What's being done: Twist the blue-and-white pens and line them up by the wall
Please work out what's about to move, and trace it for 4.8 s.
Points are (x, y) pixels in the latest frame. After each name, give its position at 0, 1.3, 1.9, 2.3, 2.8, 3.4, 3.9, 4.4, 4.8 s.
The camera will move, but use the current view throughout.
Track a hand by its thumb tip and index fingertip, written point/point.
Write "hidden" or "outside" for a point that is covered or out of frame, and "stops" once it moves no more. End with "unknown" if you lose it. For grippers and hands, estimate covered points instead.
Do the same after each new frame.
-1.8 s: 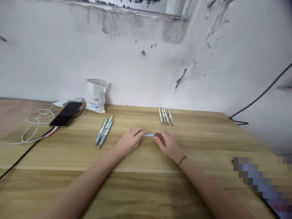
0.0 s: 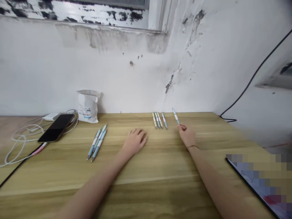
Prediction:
blue-and-white pen: (176, 117) (164, 120) stops
blue-and-white pen: (99, 144) (99, 144) (105, 138) (109, 135) (142, 129) (141, 134) (143, 136) stops
left hand: (147, 138)/(147, 134) (163, 131)/(163, 123) unknown
right hand: (179, 125)/(179, 125) (167, 126)/(166, 125) (164, 129)/(163, 131) (162, 131)/(162, 132) (143, 145)/(142, 141) (153, 136)/(150, 136) (157, 135)/(154, 137) (153, 136)/(152, 135) (153, 135)/(152, 134)

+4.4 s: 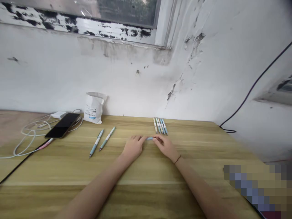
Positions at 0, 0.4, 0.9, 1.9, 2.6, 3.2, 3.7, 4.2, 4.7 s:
blue-and-white pen: (145, 139) (144, 140) (145, 140) (139, 142) (134, 143) (139, 142) (138, 137) (138, 138) (141, 141)

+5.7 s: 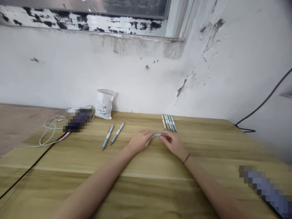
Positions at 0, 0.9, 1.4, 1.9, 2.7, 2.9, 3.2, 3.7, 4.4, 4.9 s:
blue-and-white pen: (152, 136) (152, 134) (153, 134) (152, 134) (152, 136) (152, 136) (152, 136) (151, 135) (155, 130) (156, 129)
left hand: (153, 137)/(157, 134) (153, 136)/(155, 133) (153, 136)/(156, 133) (153, 136)/(157, 133) (154, 137)/(156, 135) (154, 138)/(157, 134) (154, 137)/(156, 134) (153, 137)/(157, 133) (149, 131)/(150, 126) (145, 128)/(146, 126)
right hand: (161, 137)/(160, 136) (162, 136)/(161, 137) (162, 136)/(161, 134) (162, 136)/(160, 134) (161, 137)/(160, 138) (162, 137)/(161, 136) (161, 137)/(161, 136) (163, 136)/(160, 136) (167, 133)/(164, 133) (170, 131)/(167, 135)

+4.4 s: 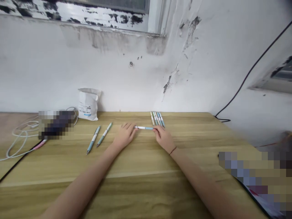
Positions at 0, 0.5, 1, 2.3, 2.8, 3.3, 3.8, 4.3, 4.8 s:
blue-and-white pen: (143, 128) (144, 126) (169, 114) (162, 119) stops
left hand: (137, 129)/(138, 125) (132, 127)/(134, 125) (147, 134)/(148, 123) (164, 128)/(163, 121) (164, 128)/(163, 121) (161, 132)/(161, 123) (162, 129)/(156, 118) (158, 126)/(157, 119) (159, 126)/(157, 118)
right hand: (154, 130)/(152, 130) (157, 128)/(155, 132) (178, 120)/(174, 123) (166, 125)/(165, 126) (165, 123)/(164, 125) (165, 124)/(163, 123) (164, 124)/(162, 123) (165, 125)/(162, 120) (164, 124)/(162, 120)

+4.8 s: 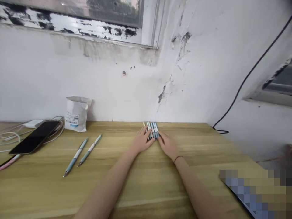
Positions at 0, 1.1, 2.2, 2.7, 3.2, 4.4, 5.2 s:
pale teal-and-white pen: (90, 149) (126, 151) (128, 156) (125, 156) (123, 157) (117, 161) (116, 161)
left hand: (154, 140)/(152, 130) (119, 151)/(119, 146) (120, 157)/(119, 160) (121, 161)/(128, 152) (120, 160)/(126, 155) (124, 164)/(131, 156) (121, 164)/(129, 155)
right hand: (160, 137)/(157, 132) (132, 158)/(130, 159) (142, 152)/(138, 154) (137, 155)/(133, 154) (134, 158)/(132, 156) (133, 159)/(131, 157) (135, 156)/(132, 155)

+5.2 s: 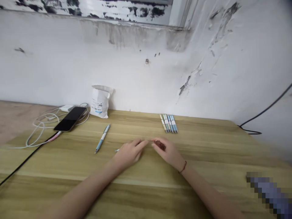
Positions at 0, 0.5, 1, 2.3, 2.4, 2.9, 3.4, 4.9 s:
pale teal-and-white pen: (134, 147) (136, 145) (139, 141) (142, 143) (142, 143) (141, 143) (142, 144) (188, 120)
left hand: (141, 149)/(149, 142) (141, 146)/(147, 142) (143, 142)/(146, 138) (143, 146)/(149, 141) (144, 146)/(149, 141) (144, 145)/(149, 141) (143, 146)/(149, 141) (148, 143)/(150, 132)
right hand: (155, 144)/(151, 143) (153, 145)/(150, 142) (155, 142)/(155, 141) (155, 143)/(153, 145) (154, 144)/(153, 144) (155, 144)/(153, 140) (154, 145)/(153, 146) (196, 126)/(192, 130)

